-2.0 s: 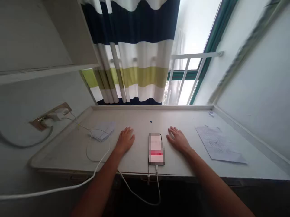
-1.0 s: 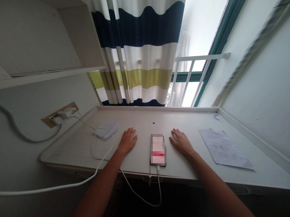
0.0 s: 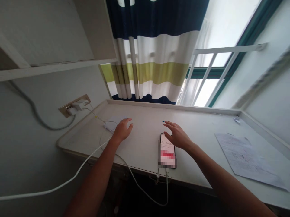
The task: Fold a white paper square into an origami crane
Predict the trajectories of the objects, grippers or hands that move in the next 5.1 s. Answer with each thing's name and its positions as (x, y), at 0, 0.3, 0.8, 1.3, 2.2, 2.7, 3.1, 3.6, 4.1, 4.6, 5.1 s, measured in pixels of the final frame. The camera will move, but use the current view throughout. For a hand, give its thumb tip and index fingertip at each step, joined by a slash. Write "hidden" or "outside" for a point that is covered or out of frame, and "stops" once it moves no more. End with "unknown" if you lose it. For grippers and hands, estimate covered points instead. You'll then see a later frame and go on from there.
white paper square: (111, 125) (111, 125) (110, 121) (110, 121) (172, 115) (174, 117) (174, 117) (175, 119) (175, 121) (175, 122) (177, 124)
left hand: (132, 124)/(132, 119) (111, 127)/(112, 123) (112, 133)/(115, 127) (109, 132)/(113, 129) (168, 114)/(166, 116) (167, 119)/(166, 122) (167, 118)/(167, 120) (169, 121)/(167, 121) (167, 120)/(168, 121) (172, 124)/(170, 120) (173, 123)/(170, 126)
right hand: (164, 132)/(163, 124) (129, 129)/(125, 123) (119, 128)/(118, 129) (118, 128)/(118, 130) (175, 110)/(175, 113) (178, 119)/(177, 121) (175, 122)/(173, 125) (178, 120)/(175, 124) (181, 121)/(178, 123) (174, 122)/(173, 124) (176, 120)/(174, 124)

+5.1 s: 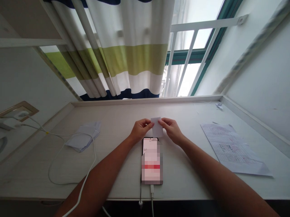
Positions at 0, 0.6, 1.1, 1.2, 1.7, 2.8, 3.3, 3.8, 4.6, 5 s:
white paper square: (157, 127) (157, 127) (158, 128) (158, 128) (157, 126) (155, 120) (153, 120) (155, 122) (153, 122) (156, 122)
right hand: (158, 120)/(157, 124) (159, 118)/(157, 122) (160, 117)/(159, 120) (161, 118)/(159, 120) (159, 118)/(158, 124) (156, 121)/(155, 126) (155, 122)/(156, 129) (157, 121)/(156, 128) (152, 127)/(151, 127) (159, 121)/(158, 121)

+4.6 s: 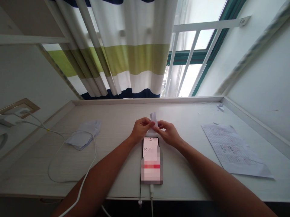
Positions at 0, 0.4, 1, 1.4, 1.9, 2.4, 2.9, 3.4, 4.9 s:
white paper square: (154, 122) (157, 121) (156, 122) (156, 126) (155, 127) (159, 122) (159, 126) (157, 124) (156, 122)
left hand: (155, 122)/(150, 126) (154, 120)/(149, 122) (154, 123)/(154, 119) (149, 120)/(154, 123) (155, 124)/(153, 122) (158, 125)/(158, 124) (158, 125)/(156, 128) (156, 122)/(155, 126) (153, 120)/(153, 122)
right hand: (152, 127)/(152, 126) (160, 121)/(159, 121) (159, 121)/(157, 118) (164, 117)/(161, 123) (158, 123)/(158, 123) (161, 118)/(160, 119) (161, 118)/(161, 123) (161, 118)/(159, 125) (156, 122)/(158, 132)

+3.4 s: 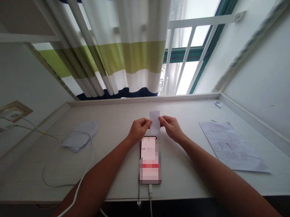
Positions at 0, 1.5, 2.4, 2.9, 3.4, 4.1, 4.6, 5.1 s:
left hand: (153, 121)/(152, 125) (150, 119)/(150, 121) (154, 124)/(153, 126) (153, 120)/(152, 123) (153, 120)/(151, 124) (151, 119)/(148, 118) (151, 118)/(150, 119) (143, 118)/(149, 114)
right hand: (158, 116)/(157, 124) (153, 121)/(156, 131) (158, 117)/(161, 127) (155, 118)/(159, 117) (152, 124)/(154, 115) (156, 119)/(154, 121) (157, 118)/(157, 120) (160, 121)/(156, 116)

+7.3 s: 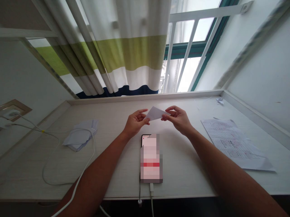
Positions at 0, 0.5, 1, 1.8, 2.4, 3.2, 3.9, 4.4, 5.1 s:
white paper square: (156, 113) (154, 117) (155, 118) (155, 123) (151, 116) (152, 120) (156, 125) stops
left hand: (152, 119)/(149, 110) (154, 119)/(153, 119) (158, 124)/(153, 117) (158, 124)/(157, 123) (153, 116)/(152, 116) (155, 121)/(152, 113) (154, 120)/(154, 118) (156, 122)/(154, 122) (155, 121)/(154, 122)
right hand: (163, 115)/(166, 112) (160, 116)/(163, 111) (161, 114)/(160, 115) (162, 112)/(161, 117) (155, 119)/(154, 120) (155, 119)/(155, 119) (157, 119)/(157, 120) (160, 118)/(159, 121) (160, 117)/(160, 118)

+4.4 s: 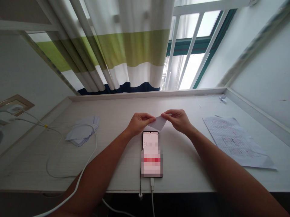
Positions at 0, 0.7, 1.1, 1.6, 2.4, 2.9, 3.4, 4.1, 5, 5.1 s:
white paper square: (159, 123) (158, 122) (159, 124) (162, 122) (166, 121) (163, 118) (163, 114) (158, 115) stops
left hand: (157, 119)/(156, 119) (156, 117)/(155, 119) (156, 118)/(157, 121) (159, 120)/(159, 124) (158, 121)/(156, 125) (159, 124)/(156, 114) (160, 122)/(159, 112) (155, 115)/(154, 112) (153, 114)/(153, 110) (153, 114)/(153, 110)
right hand: (161, 114)/(161, 118) (161, 114)/(161, 115) (161, 113)/(162, 116) (157, 118)/(158, 120) (168, 106)/(162, 117) (170, 104)/(163, 114) (164, 113)/(158, 108) (162, 114)/(161, 115) (163, 112)/(165, 106) (162, 112)/(163, 109)

